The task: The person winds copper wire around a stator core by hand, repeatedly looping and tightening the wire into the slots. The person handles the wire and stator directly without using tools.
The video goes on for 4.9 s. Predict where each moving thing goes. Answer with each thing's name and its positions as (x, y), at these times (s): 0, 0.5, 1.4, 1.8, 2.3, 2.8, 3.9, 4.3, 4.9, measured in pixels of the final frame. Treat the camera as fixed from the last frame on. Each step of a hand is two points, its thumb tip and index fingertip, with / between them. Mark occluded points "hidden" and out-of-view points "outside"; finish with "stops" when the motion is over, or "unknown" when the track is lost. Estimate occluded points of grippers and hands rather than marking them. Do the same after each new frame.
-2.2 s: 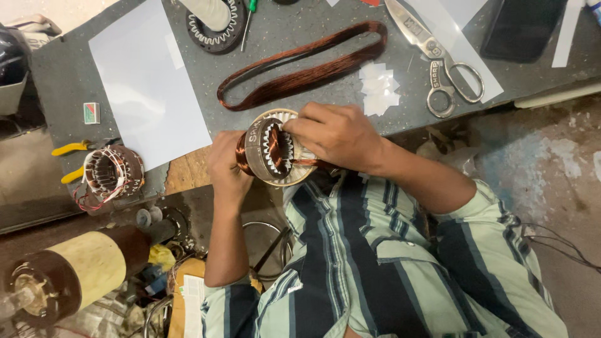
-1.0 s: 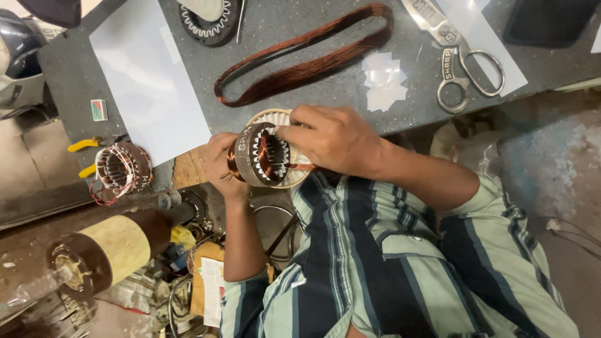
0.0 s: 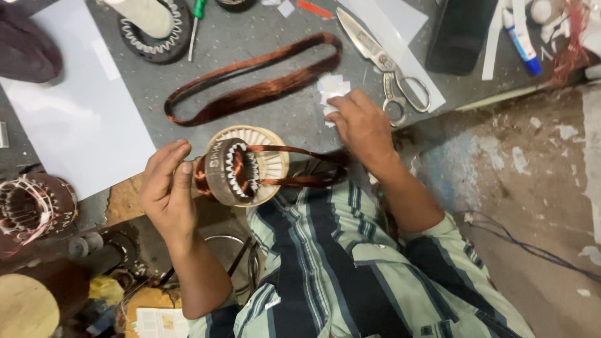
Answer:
dark metal stator core with white lettering: (230, 172) (230, 172) (230, 172) (230, 172) (230, 172) (230, 172) (256, 157) (257, 153) (254, 157)
small white insulation paper piece: (331, 111) (357, 138) (258, 220) (276, 226) (305, 223) (301, 221) (291, 143) (287, 133) (273, 148)
left hand: (188, 161)/(184, 147) (254, 236)/(243, 228) (258, 222)/(255, 206) (269, 225)/(270, 215) (300, 229)/(298, 218) (280, 218)/(281, 217) (229, 156)/(232, 134) (235, 150)/(232, 135) (239, 150)/(233, 136)
right hand: (329, 115)/(331, 103) (361, 136)/(357, 134) (264, 232)/(257, 219) (279, 235)/(276, 227) (309, 224)/(312, 216) (319, 218)/(319, 211) (302, 146)/(302, 137) (299, 137)/(299, 130) (284, 153)/(282, 146)

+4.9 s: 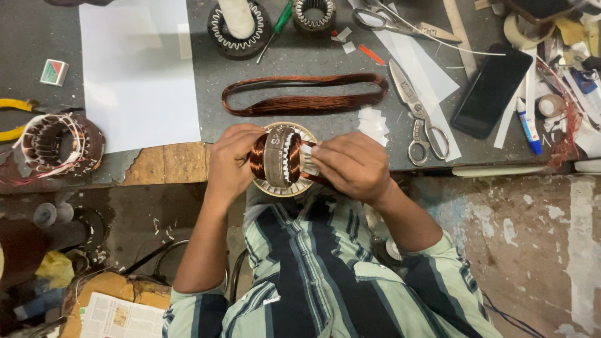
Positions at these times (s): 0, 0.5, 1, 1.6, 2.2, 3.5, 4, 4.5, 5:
dark metal stator core with white lettering: (279, 157) (280, 157) (287, 157) (290, 157) (299, 150) (315, 158) (319, 153) (307, 150) (296, 152)
copper wire coil: (317, 180) (317, 177) (321, 176) (308, 169) (317, 169) (319, 198) (326, 168) (316, 157) (309, 159)
left hand: (267, 148)/(266, 134) (267, 149)/(266, 134) (272, 144)/(275, 133) (284, 149)/(290, 120) (246, 147)/(263, 131) (266, 152)/(280, 138) (296, 144)/(315, 122) (291, 137)/(302, 118) (276, 150)/(285, 124)
right hand: (313, 156)/(316, 148) (309, 155)/(309, 143) (315, 147)/(317, 138) (325, 158)/(317, 145) (332, 147)/(320, 139) (328, 166)/(331, 155) (326, 162)/(326, 153) (319, 161)/(317, 145) (315, 162)/(311, 147)

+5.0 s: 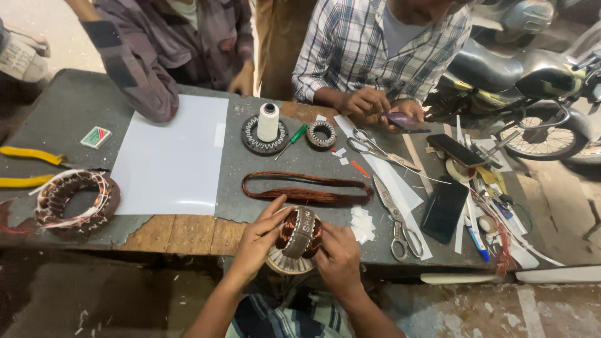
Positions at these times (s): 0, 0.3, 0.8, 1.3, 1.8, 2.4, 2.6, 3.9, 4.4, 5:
copper wire coil: (316, 236) (317, 239) (336, 254) (335, 260) (359, 271) (354, 275) (354, 275) (364, 281) (372, 301) (325, 267)
left hand: (279, 229)/(290, 209) (267, 214)/(264, 184) (297, 248)/(289, 197) (287, 246)/(288, 206) (356, 276)/(376, 259) (342, 263)/(353, 257) (341, 263)/(353, 258) (350, 257)/(364, 254) (379, 289)/(387, 284) (304, 308)/(305, 303)
right hand: (314, 243)/(313, 228) (319, 243)/(318, 223) (347, 263)/(343, 243) (350, 277)/(349, 259) (361, 272)/(361, 264) (356, 279)/(356, 271) (358, 280)/(358, 272) (419, 297)/(415, 293) (392, 333)/(348, 303) (326, 284)/(319, 276)

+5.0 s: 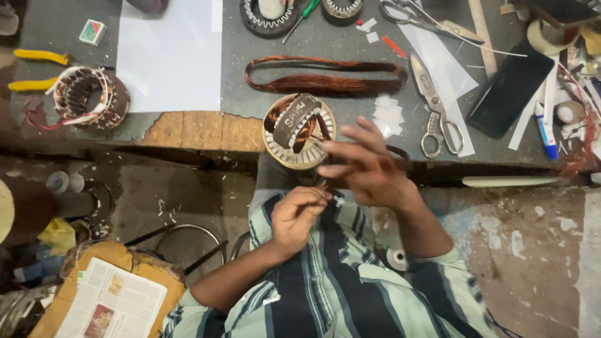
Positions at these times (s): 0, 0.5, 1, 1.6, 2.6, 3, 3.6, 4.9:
dark metal stator core with white lettering: (294, 120) (294, 120) (307, 115) (296, 132) (294, 129) (291, 132) (291, 133) (303, 128)
copper wire coil: (343, 164) (368, 135) (368, 113) (362, 124) (354, 124) (358, 123) (351, 136) (361, 120)
left hand: (320, 205)/(320, 201) (304, 168)/(317, 147) (291, 145)/(288, 115) (283, 135)/(290, 127) (266, 132)/(273, 123) (268, 134)/(270, 128) (254, 139)/(259, 123) (323, 196)/(326, 186)
right hand: (339, 182)/(328, 173) (321, 179)/(319, 167) (324, 159)/(327, 151) (310, 155)/(313, 145) (308, 148)/(315, 141) (312, 151)/(316, 145) (334, 213)/(335, 203) (336, 198)/(335, 189)

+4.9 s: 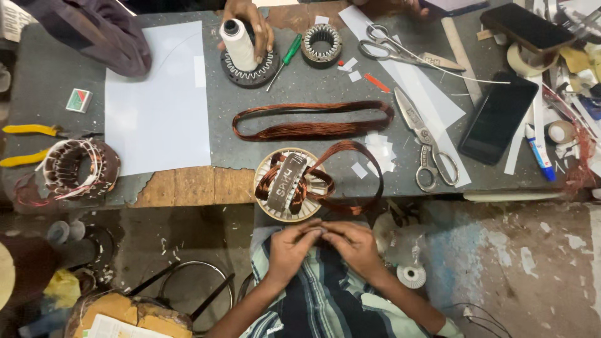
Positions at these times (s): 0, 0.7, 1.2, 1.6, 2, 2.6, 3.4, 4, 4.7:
dark metal stator core with white lettering: (287, 181) (287, 181) (284, 175) (282, 177) (281, 178) (281, 180) (288, 174) (302, 171) (294, 174)
copper wire coil: (346, 176) (346, 176) (346, 176) (346, 176) (346, 176) (346, 176) (341, 161) (356, 175) (348, 178)
small white insulation paper piece: (322, 229) (310, 239) (306, 190) (304, 182) (305, 182) (304, 182) hidden hidden hidden
left hand: (316, 235)/(319, 223) (301, 242)/(302, 235) (252, 178)/(254, 164) (265, 180)/(268, 168) (264, 181)/(266, 171) (266, 181)/(266, 171) (267, 178)/(277, 165) (275, 179)/(298, 173) (265, 174)/(275, 158)
right hand: (329, 237)/(328, 227) (312, 245)/(316, 236) (311, 194)/(313, 185) (305, 196)/(309, 186) (306, 196)/(310, 185) (303, 194)/(306, 183) (312, 209)/(314, 193) (364, 161)/(354, 146) (358, 177)/(350, 166)

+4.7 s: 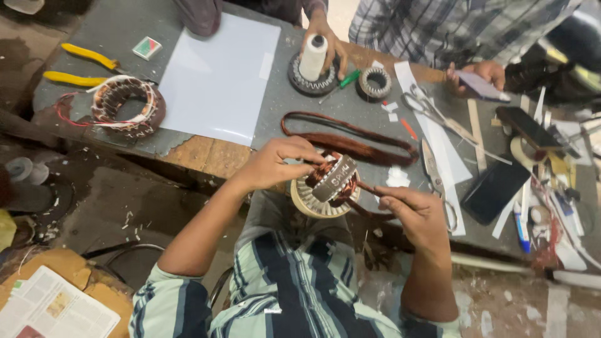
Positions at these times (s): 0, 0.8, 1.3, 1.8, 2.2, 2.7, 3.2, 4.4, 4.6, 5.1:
copper wire coil: (374, 199) (371, 223) (372, 214) (365, 201) (365, 210) (360, 201) (371, 209) (353, 189) (348, 184) (343, 186)
left hand: (309, 170)/(322, 159) (303, 177)/(313, 174) (311, 175)/(325, 167) (308, 177)/(320, 172) (320, 171)/(331, 163) (315, 177)/(328, 171) (312, 176)/(327, 169) (308, 173)/(319, 165) stops
right hand: (386, 199)/(380, 189) (374, 186)/(384, 149) (370, 187)/(364, 156) (375, 199)/(372, 180) (378, 207)/(372, 195) (355, 198)/(359, 187) (398, 212)/(398, 205) (346, 193)/(349, 191) stops

